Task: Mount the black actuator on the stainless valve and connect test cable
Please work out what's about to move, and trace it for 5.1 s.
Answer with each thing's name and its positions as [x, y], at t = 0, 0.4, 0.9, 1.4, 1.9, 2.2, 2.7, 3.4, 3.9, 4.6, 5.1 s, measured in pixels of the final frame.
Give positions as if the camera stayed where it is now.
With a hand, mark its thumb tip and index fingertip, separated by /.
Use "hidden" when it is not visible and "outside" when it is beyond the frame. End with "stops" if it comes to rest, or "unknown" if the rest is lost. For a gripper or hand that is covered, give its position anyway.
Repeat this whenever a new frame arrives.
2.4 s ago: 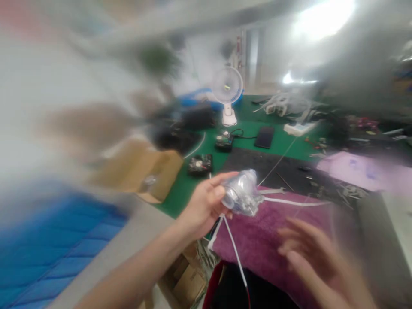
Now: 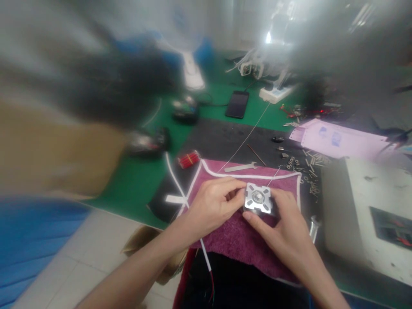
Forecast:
stainless steel valve: [257, 200] [257, 201] [262, 207] [262, 210] [259, 208] [262, 209] [268, 213] [262, 203] [279, 198] [286, 201] [282, 208]
clear plastic bag: [257, 201] [256, 202] [258, 207] [259, 209] [257, 207] [259, 206] [261, 211] [259, 201] [267, 191] [275, 191] [271, 199]
left hand: [242, 192]/[250, 193] [243, 190]/[251, 192] [249, 190]/[254, 194] [245, 198]/[252, 198] [242, 188]/[246, 191] [240, 175]/[238, 176] [238, 192]/[249, 183] [239, 170]/[242, 179] [233, 159]/[237, 162] [215, 227]/[222, 220] [220, 160]/[224, 152]
right hand: [247, 212]/[260, 194] [252, 210]/[259, 192] [256, 217]/[264, 195] [262, 218]/[261, 195] [265, 217]/[261, 198] [262, 216]/[272, 202] [256, 224]/[271, 201] [248, 207]/[265, 194] [262, 197]/[281, 190] [272, 201]/[286, 194] [265, 212]/[279, 194]

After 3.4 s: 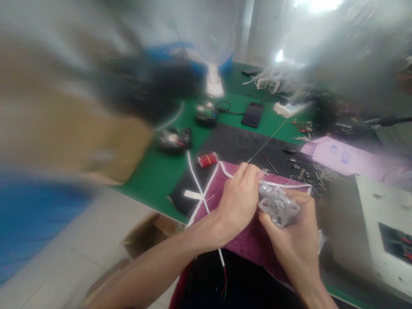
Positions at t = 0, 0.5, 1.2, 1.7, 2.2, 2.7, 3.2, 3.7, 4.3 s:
stainless steel valve: [278, 205] [292, 203] [298, 207] [294, 213] [275, 220] [265, 213] [266, 214] [271, 218] [275, 218]
clear plastic bag: [276, 203] [282, 196] [288, 197] [286, 203] [272, 211] [265, 201] [267, 203] [276, 212] [273, 219]
left hand: [258, 173]/[259, 182] [253, 163]/[254, 166] [232, 223]/[237, 218] [241, 162]/[244, 156] [272, 205]/[269, 205] [283, 251]/[291, 259] [270, 237]/[278, 237] [273, 245]/[277, 248] [246, 244]/[255, 242]
right hand: [264, 208]/[281, 198] [278, 200]/[293, 197] [285, 206]/[297, 201] [281, 214]/[292, 200] [266, 225]/[281, 220] [267, 226]/[276, 227] [269, 229]/[279, 229] [273, 239]/[289, 251] [271, 226]/[279, 206]

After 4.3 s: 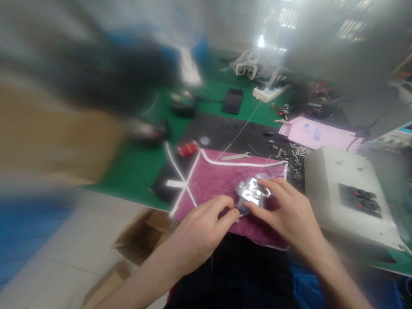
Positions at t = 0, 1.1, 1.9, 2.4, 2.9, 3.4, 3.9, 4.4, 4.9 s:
clear plastic bag: [251, 195] [262, 216] hidden hidden hidden hidden hidden hidden hidden
left hand: [228, 220]/[237, 217] [216, 222]/[218, 221] unknown
right hand: [249, 201]/[256, 183] [254, 227]/[270, 173] unknown

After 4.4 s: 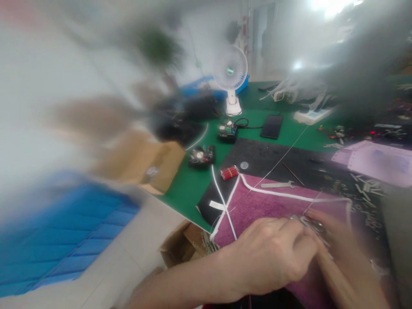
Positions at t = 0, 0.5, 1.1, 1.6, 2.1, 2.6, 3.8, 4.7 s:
stainless steel valve: [312, 229] [314, 232] [312, 228] [310, 230] [301, 225] [302, 226] [301, 221] [301, 221]
black actuator with white cable: [202, 157] [202, 157] [202, 157] [202, 157] [202, 157] [203, 153] [258, 213] [252, 213]
small translucent plastic cap: [308, 245] [307, 248] [263, 216] [232, 194] [195, 174] hidden [197, 173] [197, 173]
left hand: [303, 248]/[303, 247] [302, 245]/[304, 240] [299, 246]/[297, 252] [223, 199]/[223, 203] [193, 179]/[193, 178] [218, 158]/[198, 139] [254, 232]/[276, 203] [251, 238]/[254, 195]
right hand: [312, 234]/[310, 213] [310, 228]/[308, 214] [318, 221]/[312, 211] [315, 225]/[313, 212] [298, 229]/[296, 211] [295, 238]/[307, 209] [298, 237]/[306, 206] [329, 178]/[331, 177]

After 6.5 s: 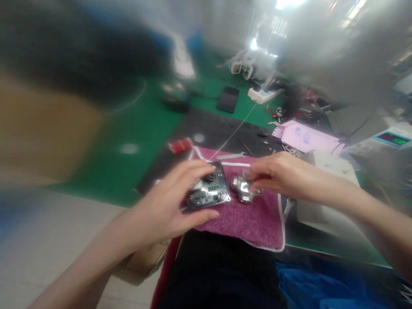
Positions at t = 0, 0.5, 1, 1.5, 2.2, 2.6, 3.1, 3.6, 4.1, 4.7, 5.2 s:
stainless steel valve: [245, 187] [245, 188] [249, 188] [249, 186] [259, 215] [267, 228] [275, 235] [274, 230] [273, 234] [260, 208] hidden
black actuator with white cable: [209, 187] [207, 187] [199, 166] [222, 155] [246, 165] [258, 193] [257, 206] [262, 202] [259, 205] [245, 180] [258, 190]
left hand: [212, 213]/[214, 170] [212, 215]/[210, 166] [206, 184]/[199, 147] [227, 149]/[239, 151] [236, 196]/[252, 138] [242, 240]/[271, 158] [229, 266]/[275, 173] [253, 264]/[271, 170] [236, 276]/[269, 174] [234, 226]/[250, 143] [254, 214]/[270, 154]
right hand: [251, 188]/[255, 186] [255, 182]/[253, 183] [238, 201]/[259, 171] [239, 197]/[255, 171] [265, 242]/[248, 187] [283, 261]/[250, 204] [293, 267]/[249, 202] [289, 260]/[251, 202] [289, 269]/[250, 202] [253, 231]/[251, 182] [245, 212]/[252, 193]

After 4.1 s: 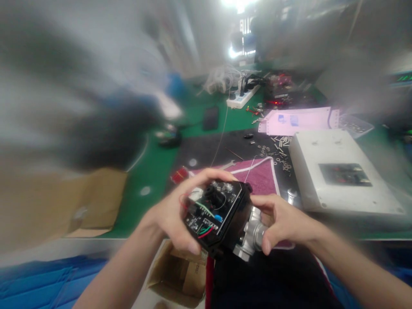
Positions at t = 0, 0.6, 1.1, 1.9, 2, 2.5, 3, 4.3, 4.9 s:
stainless steel valve: [251, 233] [244, 211] hidden hidden hidden [249, 213] [248, 214] hidden hidden
black actuator with white cable: [217, 213] [221, 191] [245, 193] [244, 192] [243, 188] [237, 187] stops
left hand: [192, 276]/[231, 181] [213, 235]/[214, 158] [241, 218]/[234, 161] [240, 217]/[231, 162] [241, 218]/[232, 162] [243, 214]/[227, 169] [244, 213]/[226, 165] [244, 216]/[224, 170] [244, 218]/[227, 170]
right hand: [269, 264]/[231, 209] [240, 235]/[234, 189] [245, 216]/[245, 197] [246, 216]/[246, 199] [246, 216]/[246, 198] [243, 220]/[246, 198] [243, 220]/[245, 197] [245, 216]/[246, 187] [244, 218]/[246, 191]

